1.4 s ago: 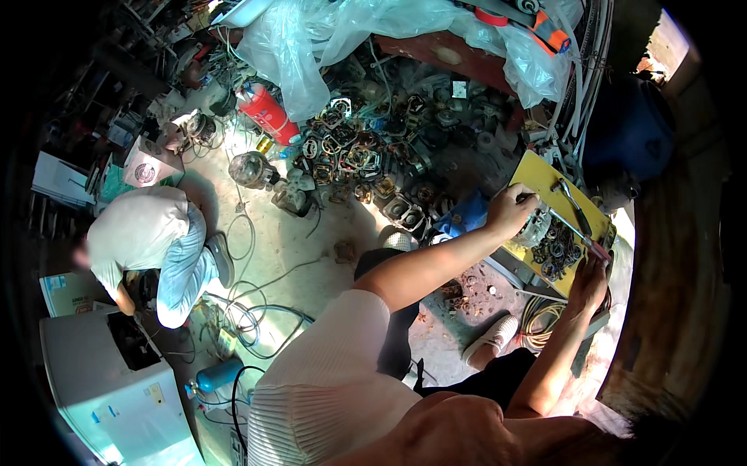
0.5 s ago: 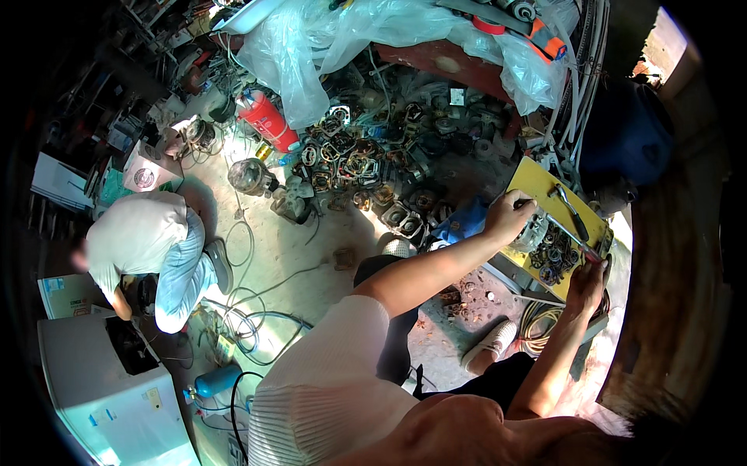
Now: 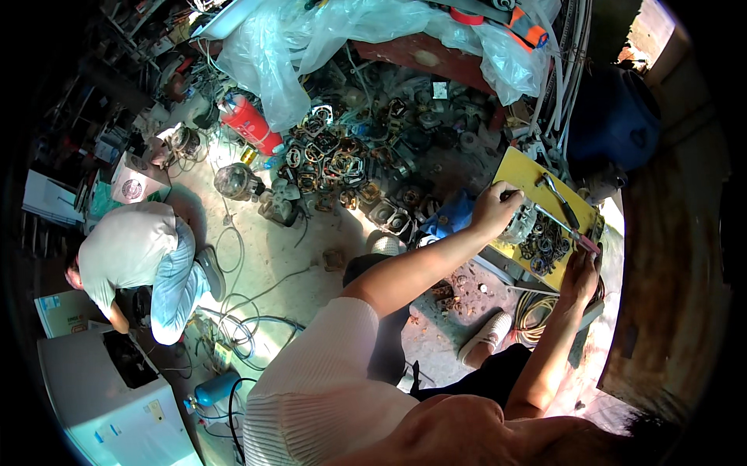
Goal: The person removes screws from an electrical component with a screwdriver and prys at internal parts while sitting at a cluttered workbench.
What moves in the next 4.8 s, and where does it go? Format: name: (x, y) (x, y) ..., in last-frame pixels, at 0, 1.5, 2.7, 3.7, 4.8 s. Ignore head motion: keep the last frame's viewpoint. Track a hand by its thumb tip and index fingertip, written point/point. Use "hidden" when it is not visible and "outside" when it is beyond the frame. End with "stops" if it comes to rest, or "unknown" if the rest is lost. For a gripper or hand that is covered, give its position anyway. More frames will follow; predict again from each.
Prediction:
gray metal electric motor: (519, 224) (534, 217) stops
left hand: (520, 194)/(516, 194) (536, 190)/(533, 191) stops

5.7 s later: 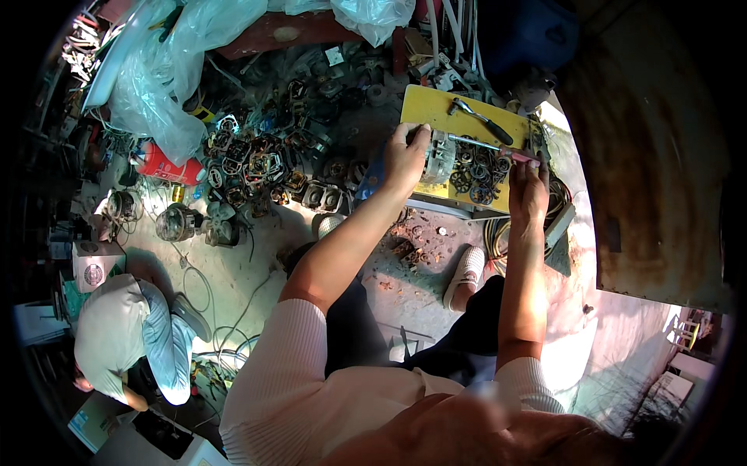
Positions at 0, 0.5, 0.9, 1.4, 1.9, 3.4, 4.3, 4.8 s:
red-handled socket screwdriver: (498, 149) (498, 152) (499, 151) (498, 153) (505, 150) (529, 110) (532, 72) (532, 89)
gray metal electric motor: (439, 158) (439, 158) (442, 158) (446, 156) (451, 158) (479, 107) (492, 64) (497, 81)
left hand: (427, 126)/(427, 128) (428, 125)/(428, 127) (432, 125)/(431, 128) (437, 129)/(436, 128) (442, 127)/(440, 127) (476, 78)/(467, 86) (484, 47)/(474, 46) (492, 59)/(482, 59)
right hand: (534, 159)/(537, 150) (531, 161)/(530, 156) (533, 163)/(535, 155) (530, 163)/(529, 154) (542, 161)/(537, 154) (567, 118)/(565, 113) (558, 74)/(559, 73) (561, 92)/(559, 89)

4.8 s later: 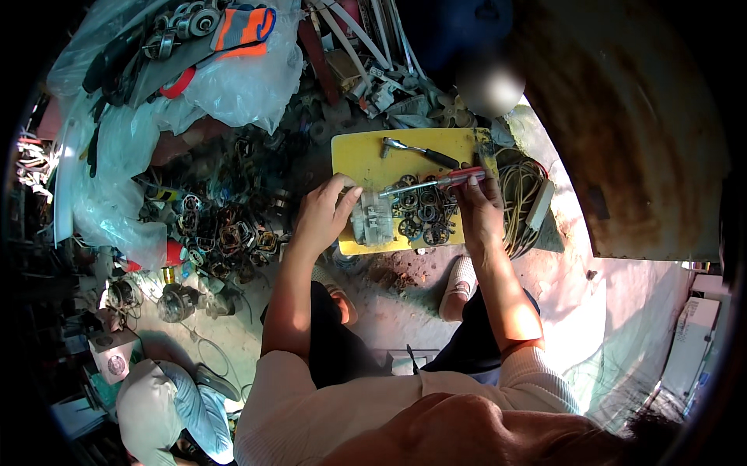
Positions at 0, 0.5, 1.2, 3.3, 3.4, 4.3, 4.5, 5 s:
red-handled socket screwdriver: (434, 183) (435, 225) (431, 231) (474, 219) (486, 219) (532, 245) (517, 242) (464, 229)
gray metal electric motor: (372, 219) (372, 257) (368, 267) (423, 247) (435, 247) (474, 271) (463, 274) (403, 262)
left hand: (359, 191)/(350, 187) (355, 241)/(351, 234) (350, 247)/(343, 242) (417, 226)/(410, 227) (426, 225)/(420, 226) (473, 251)/(457, 246) (459, 249)/(449, 246) (391, 237)/(382, 237)
right hand: (475, 177)/(477, 161) (481, 219)/(480, 204) (477, 234)/(480, 213) (513, 215)/(512, 201) (520, 215)/(520, 201) (570, 242)/(563, 223) (563, 237)/(555, 216) (506, 227)/(503, 207)

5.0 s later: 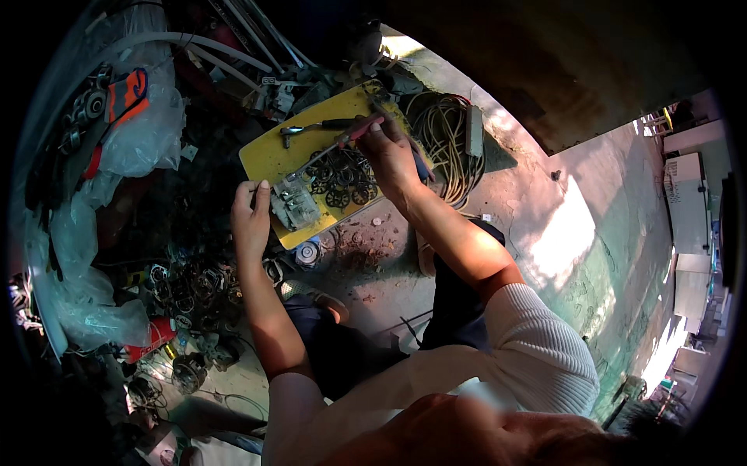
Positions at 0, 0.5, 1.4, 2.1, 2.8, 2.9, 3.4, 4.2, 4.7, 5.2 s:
red-handled socket screwdriver: (336, 144) (316, 161) (305, 153) (310, 155) (332, 144) (334, 140) (339, 154) (358, 230) (348, 221) (338, 229)
gray metal electric motor: (294, 204) (276, 216) (268, 209) (267, 211) (269, 216) (269, 216) (278, 213) (291, 262) (283, 255) (281, 258)
left hand: (264, 182)/(264, 188) (246, 201)/(251, 204) (239, 192)/(242, 194) (237, 196)/(241, 198) (219, 203)/(224, 207) (224, 197)/(226, 200) (250, 203)/(242, 186) (293, 298)/(261, 257) (284, 289)/(255, 250) (283, 292)/(253, 253)
right hand: (375, 121)/(371, 107) (346, 137)/(350, 125) (337, 129)/(338, 118) (338, 132)/(338, 124) (363, 124)/(361, 118) (367, 122)/(364, 118) (373, 129)/(369, 128) (391, 208)/(388, 208) (376, 199)/(372, 197) (364, 207)/(362, 197)

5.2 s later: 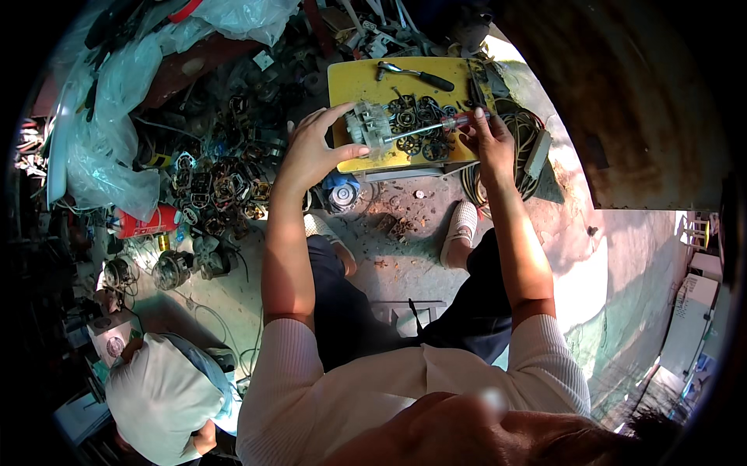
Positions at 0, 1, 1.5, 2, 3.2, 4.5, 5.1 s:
right hand: (477, 111)/(471, 108) (490, 120)/(481, 112) (485, 120)/(480, 112) (482, 122)/(479, 114) (490, 120)/(485, 111) stops

